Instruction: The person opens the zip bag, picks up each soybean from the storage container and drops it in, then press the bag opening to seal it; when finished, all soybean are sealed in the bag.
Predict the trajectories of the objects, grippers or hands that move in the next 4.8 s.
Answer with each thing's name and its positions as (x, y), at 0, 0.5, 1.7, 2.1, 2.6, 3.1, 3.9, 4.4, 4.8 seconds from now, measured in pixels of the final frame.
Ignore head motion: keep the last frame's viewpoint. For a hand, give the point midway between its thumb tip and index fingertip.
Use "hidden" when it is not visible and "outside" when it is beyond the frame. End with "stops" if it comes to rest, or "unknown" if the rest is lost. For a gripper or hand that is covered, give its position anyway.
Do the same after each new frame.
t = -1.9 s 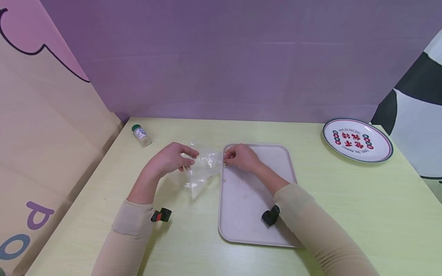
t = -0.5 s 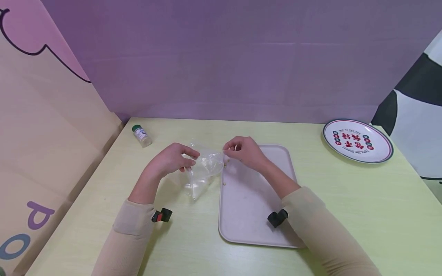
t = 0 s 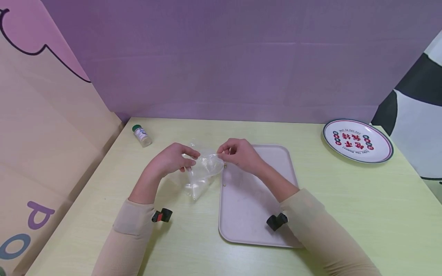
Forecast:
right hand: (227, 155) (223, 159) (234, 150) (236, 154) (236, 172) (234, 180) stops

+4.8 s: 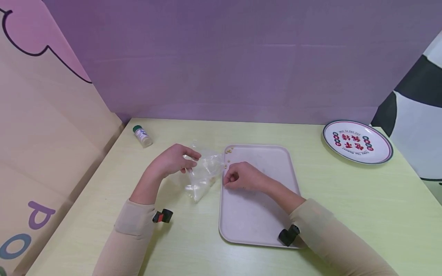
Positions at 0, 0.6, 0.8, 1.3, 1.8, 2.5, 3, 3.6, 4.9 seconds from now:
small yellow soybean: (224, 186) (221, 183) (222, 182) (226, 169) (223, 161) (216, 161) hidden hidden hidden
right hand: (235, 184) (231, 183) (233, 181) (236, 168) (232, 160) (225, 162) (226, 157) (234, 151) (237, 160)

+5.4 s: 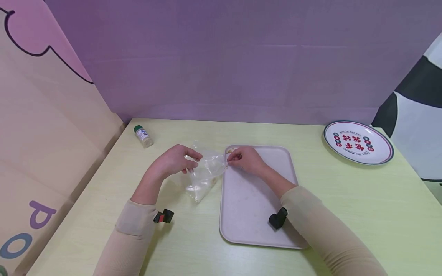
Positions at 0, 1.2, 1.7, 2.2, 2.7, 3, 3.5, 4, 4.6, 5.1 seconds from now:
small yellow soybean: (228, 162) (227, 155) (226, 150) (219, 152) (214, 158) (213, 159) hidden hidden hidden hidden
right hand: (237, 162) (235, 154) (234, 150) (228, 152) (223, 158) (223, 159) (226, 154) (232, 149) (235, 159) (236, 164)

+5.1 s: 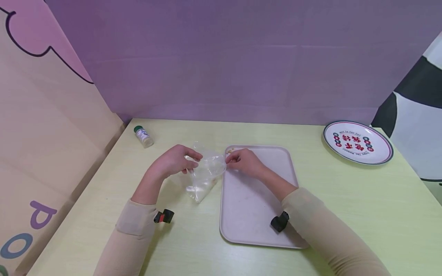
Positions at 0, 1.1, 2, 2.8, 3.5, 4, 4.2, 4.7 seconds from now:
small yellow soybean: (227, 163) (226, 164) (227, 156) (221, 151) (213, 159) hidden hidden hidden
right hand: (236, 164) (236, 166) (236, 155) (230, 151) (222, 159) (223, 158) (226, 154) (234, 147)

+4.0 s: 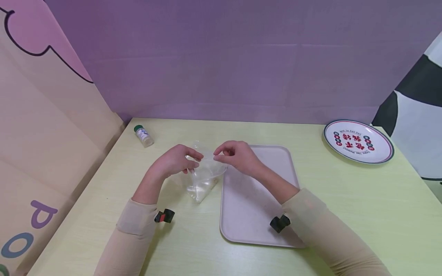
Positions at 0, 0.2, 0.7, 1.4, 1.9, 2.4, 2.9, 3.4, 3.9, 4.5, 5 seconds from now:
small yellow soybean: hidden hidden hidden hidden (227, 167) (227, 167) (226, 167) (227, 167) (230, 159) (226, 153) (219, 157)
right hand: (223, 157) (226, 153) (234, 146) (235, 158) (236, 163) (236, 167) (236, 167) (236, 166) (239, 159) (234, 153) (229, 156)

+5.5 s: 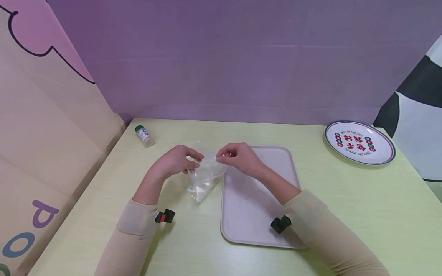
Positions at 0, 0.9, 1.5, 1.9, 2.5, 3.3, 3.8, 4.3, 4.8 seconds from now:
small yellow soybean: (228, 152) (228, 152) (228, 152) (226, 153) (227, 154) (227, 150) (223, 147) (218, 153) (214, 160)
right hand: (226, 158) (237, 148) (236, 151) (236, 152) (236, 153) (236, 150) (232, 147) (226, 154) (223, 160)

